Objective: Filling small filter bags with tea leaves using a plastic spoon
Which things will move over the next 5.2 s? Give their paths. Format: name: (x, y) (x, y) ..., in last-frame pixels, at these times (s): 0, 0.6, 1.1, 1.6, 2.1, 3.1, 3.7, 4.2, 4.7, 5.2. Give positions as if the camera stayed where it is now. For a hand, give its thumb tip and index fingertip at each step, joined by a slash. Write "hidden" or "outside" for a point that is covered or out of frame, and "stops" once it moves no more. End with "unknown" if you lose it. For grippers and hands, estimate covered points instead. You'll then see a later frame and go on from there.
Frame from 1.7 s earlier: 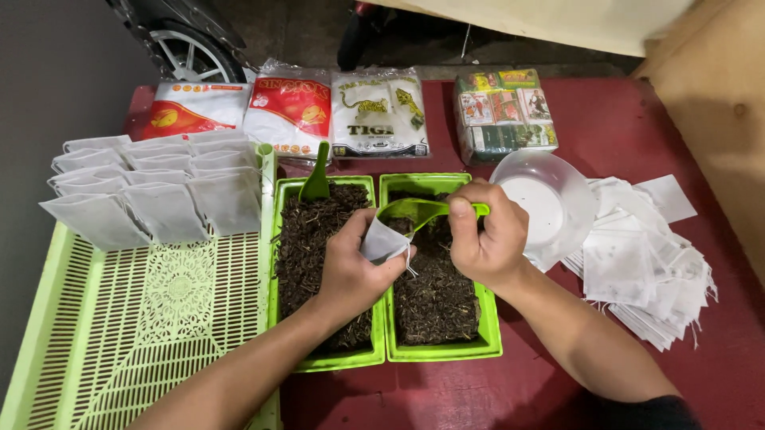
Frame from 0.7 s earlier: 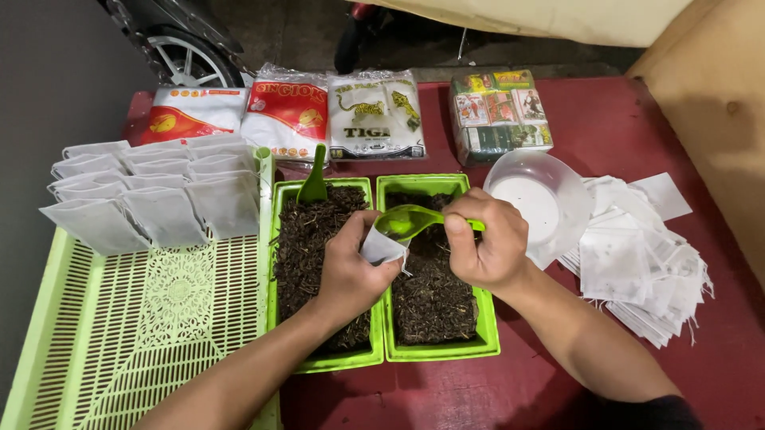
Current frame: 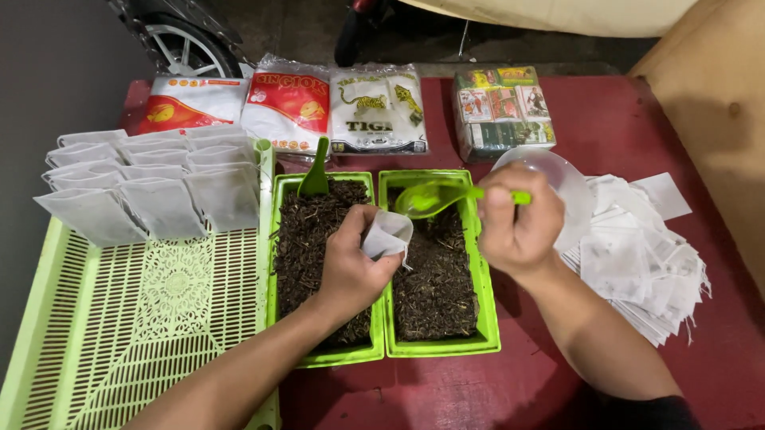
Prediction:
green plastic spoon: (449, 195) (436, 218) (438, 231) (427, 203) (431, 194) (445, 208) (446, 209) (457, 199) (460, 199) (433, 183)
right hand: (500, 188)/(484, 190) (440, 209)/(441, 200) (441, 195)/(436, 198) (437, 183)/(435, 179) (437, 182)/(438, 185) (451, 176)/(448, 185) (463, 162)/(458, 175) (479, 150)/(472, 164) (484, 144)/(475, 159) (464, 131)/(451, 149)

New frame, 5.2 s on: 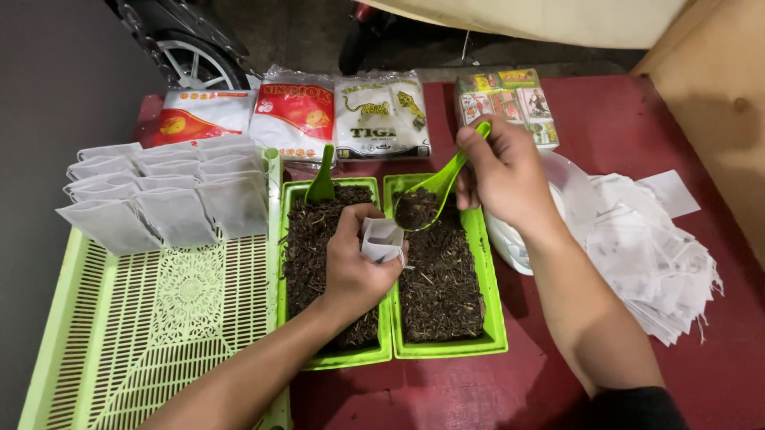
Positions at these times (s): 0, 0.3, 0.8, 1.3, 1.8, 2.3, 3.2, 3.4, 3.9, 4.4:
green plastic spoon: (438, 185) (420, 197) (412, 204) (411, 203) (411, 203) (410, 205) (411, 208) stops
left hand: (401, 251)/(383, 220) (407, 252)/(385, 218) (413, 258)/(388, 227) (413, 249)/(386, 213) (405, 243)/(372, 194) (412, 247)/(382, 211) (403, 241)/(386, 222) (403, 239)/(386, 221) (408, 251)/(390, 223) (406, 242)/(394, 218)
right hand: (467, 133)/(455, 151) (446, 146)/(434, 166) (430, 159)/(425, 182) (436, 169)/(428, 183) (436, 173)/(432, 186) (433, 176)/(430, 188) (443, 179)/(440, 192) (442, 182)/(438, 194) (436, 189)/(434, 198) (439, 191)/(434, 199)

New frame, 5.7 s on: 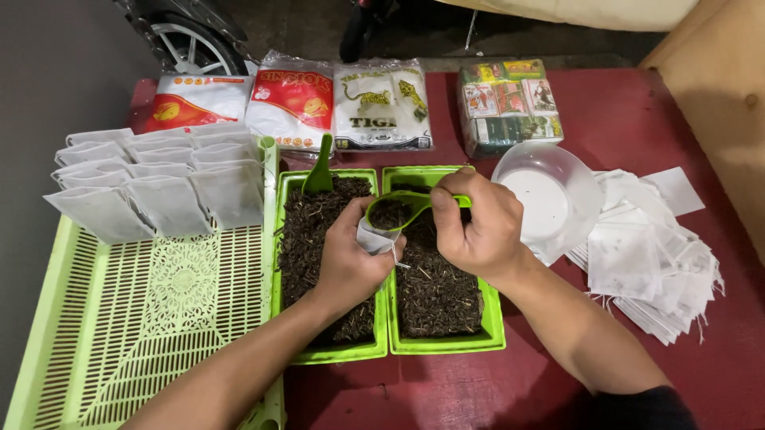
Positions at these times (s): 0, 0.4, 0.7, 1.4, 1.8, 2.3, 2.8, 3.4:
green plastic spoon: (411, 204) (408, 209) (410, 209) (419, 201) (422, 199) (447, 180) (446, 198) (454, 191)
right hand: (442, 185)/(439, 193) (433, 193)/(432, 200) (440, 182)/(436, 192) (454, 174)/(448, 184) (452, 178)/(447, 188) (491, 136)/(474, 150) (462, 173)/(467, 165) (386, 258)/(371, 202)

